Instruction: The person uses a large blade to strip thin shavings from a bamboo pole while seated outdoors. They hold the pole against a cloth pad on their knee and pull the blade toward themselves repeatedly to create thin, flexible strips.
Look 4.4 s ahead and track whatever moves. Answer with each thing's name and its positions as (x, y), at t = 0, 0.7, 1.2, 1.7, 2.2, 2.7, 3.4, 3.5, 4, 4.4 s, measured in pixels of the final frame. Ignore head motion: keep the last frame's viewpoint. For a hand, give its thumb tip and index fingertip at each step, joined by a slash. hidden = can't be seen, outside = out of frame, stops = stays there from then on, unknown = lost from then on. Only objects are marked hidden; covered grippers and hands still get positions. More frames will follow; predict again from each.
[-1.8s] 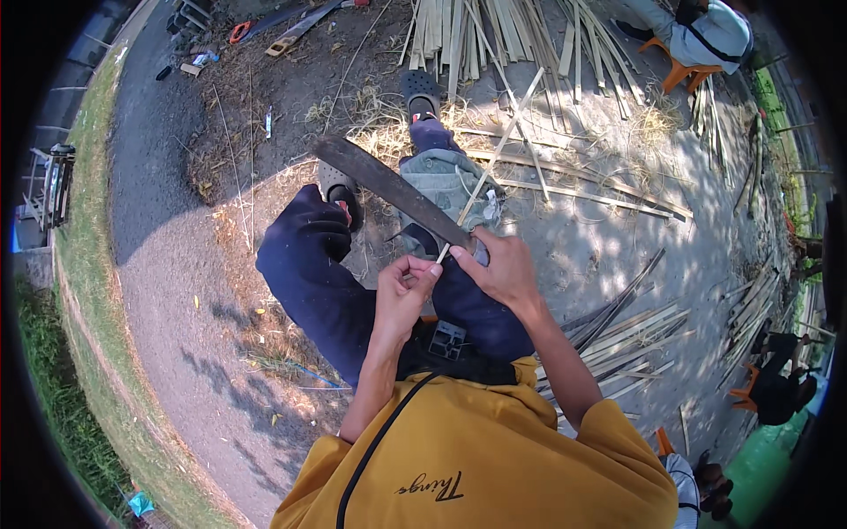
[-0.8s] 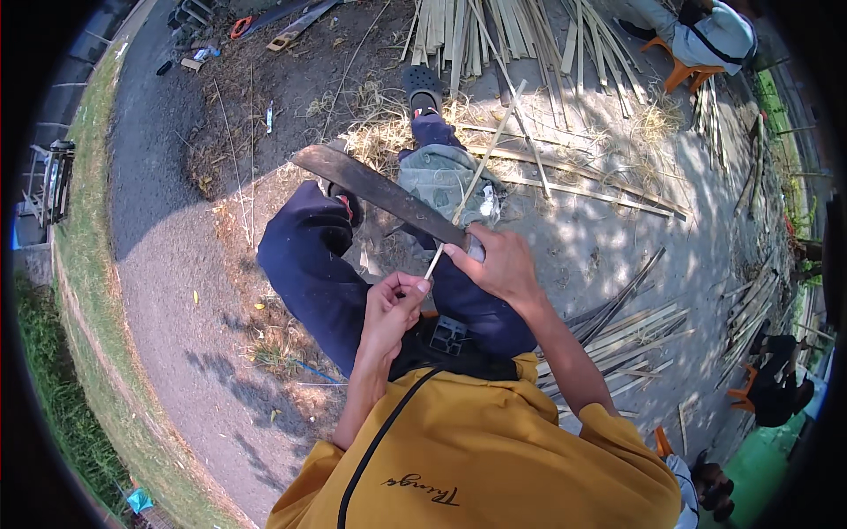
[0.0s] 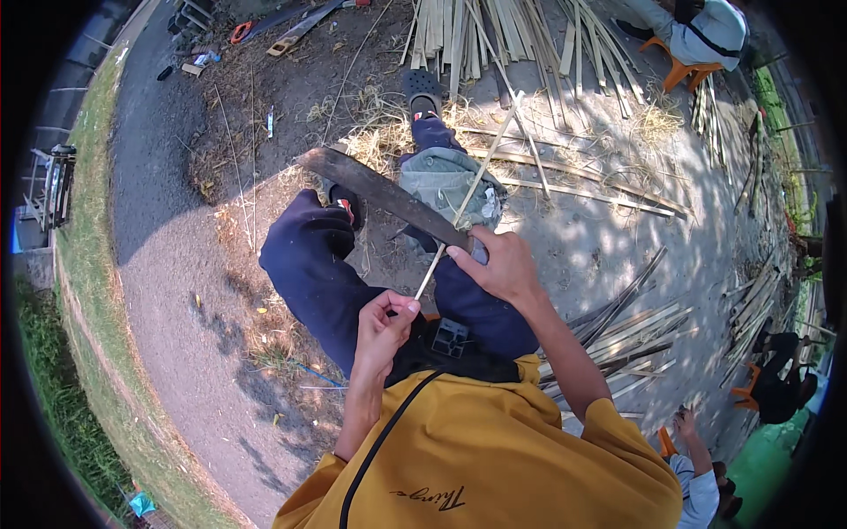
thin bamboo strip: (426, 280) (422, 283) (414, 295) (422, 276) (436, 254) (433, 254) (420, 277) (422, 275) (426, 276) (418, 287)
left hand: (418, 298)/(414, 299) (411, 307)/(407, 308) (397, 330)/(393, 330) (409, 288)/(410, 285) (431, 261)/(435, 264) (427, 261)/(429, 269) (413, 284)/(415, 293) (416, 281)/(418, 289) (418, 285)/(419, 294) (411, 293)/(413, 303)

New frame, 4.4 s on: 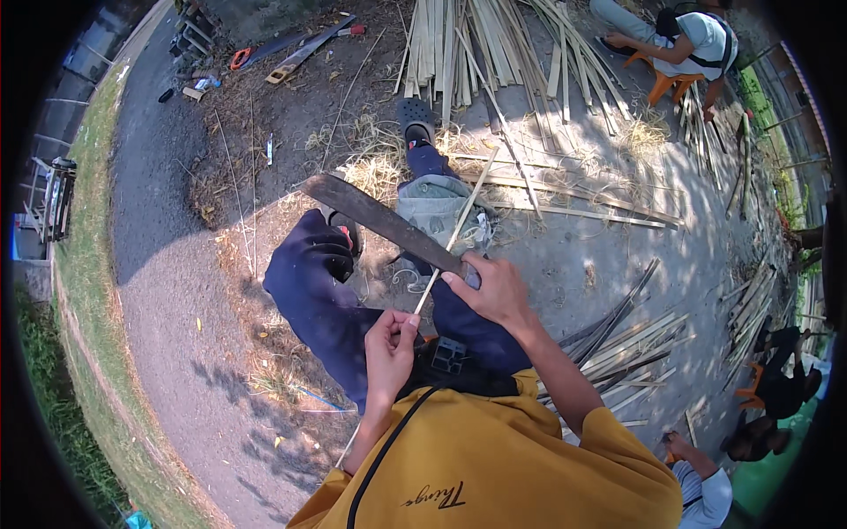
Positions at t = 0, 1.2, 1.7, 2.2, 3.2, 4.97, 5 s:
large dark machete: (394, 227) (420, 205) (420, 203) (434, 193) (432, 187) (446, 183) (452, 180)
thin bamboo strip: (418, 308) (388, 346) (384, 356) (377, 361) (350, 378) (324, 382) (321, 379)
left hand: (411, 313)/(414, 323) (377, 356)/(375, 366) (379, 360)/(373, 368) (370, 366)/(364, 376) (346, 384)/(339, 391) (314, 396)/(307, 401) (312, 394)/(305, 400)
right hand: (448, 271)/(466, 266) (458, 255)/(474, 255) (462, 256)/(479, 259) (472, 249)/(483, 254) (468, 245)/(481, 256) (481, 244)/(488, 265) (487, 242)/(490, 263)

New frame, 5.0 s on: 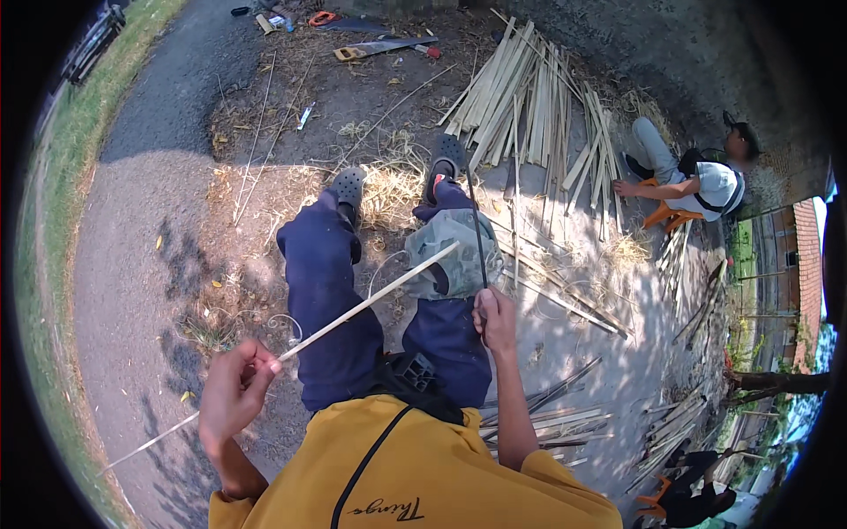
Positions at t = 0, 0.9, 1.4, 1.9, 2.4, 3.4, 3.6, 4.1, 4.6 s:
large dark machete: (475, 221) (451, 238) (423, 236) (406, 247) (418, 242) (410, 239) (422, 234) (410, 242) (410, 244)
thin bamboo strip: (294, 350) (446, 269) (441, 276) (423, 295) (428, 302) (429, 299) (427, 305) (421, 305) (417, 308)
left hand: (278, 362)/(269, 366) (444, 273)/(439, 267) (437, 281)/(424, 273) (420, 299)/(414, 298) (423, 307)/(418, 310) (423, 304)/(416, 309) (420, 310)/(413, 313) (413, 311)/(405, 315) (413, 309)/(404, 314)
right hand: (484, 285)/(476, 304) (474, 308)/(485, 302) (449, 299)/(458, 295) (445, 306)/(454, 299) (450, 299)/(460, 298) (445, 303)/(461, 303) stops

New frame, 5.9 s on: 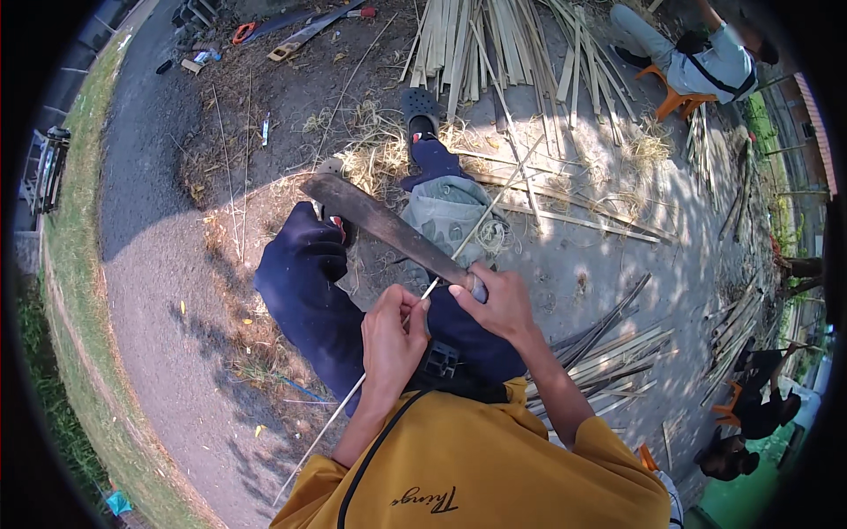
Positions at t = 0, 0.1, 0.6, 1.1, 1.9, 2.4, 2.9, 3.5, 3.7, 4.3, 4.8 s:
large dark machete: (394, 231) (394, 231) (394, 231) (392, 235) (421, 205) (408, 212) (407, 216) (429, 208) (397, 244) (391, 250) (392, 228)
thin bamboo strip: (426, 294) (427, 293) (425, 298) (430, 293) (419, 320) (408, 315) (391, 328) (443, 275) (441, 277) (433, 289) (431, 306)
left hand: (419, 301)/(412, 306) (419, 300)/(412, 305) (422, 305)/(412, 311) (425, 299)/(419, 305) (413, 320)/(406, 325) (401, 320)/(395, 327) (398, 324)/(389, 318) (436, 283)/(446, 287) (438, 280)/(449, 289) (428, 292)/(437, 297) (426, 313)/(433, 316)
right hand: (455, 281)/(474, 276) (451, 287)/(471, 278) (450, 287)/(467, 277) (450, 286)/(467, 276) (458, 272)/(474, 267) (454, 275)/(471, 273) (457, 273)/(472, 270) (473, 278)/(480, 273) (457, 290)/(474, 276) (445, 294)/(468, 286) (450, 284)/(470, 279)

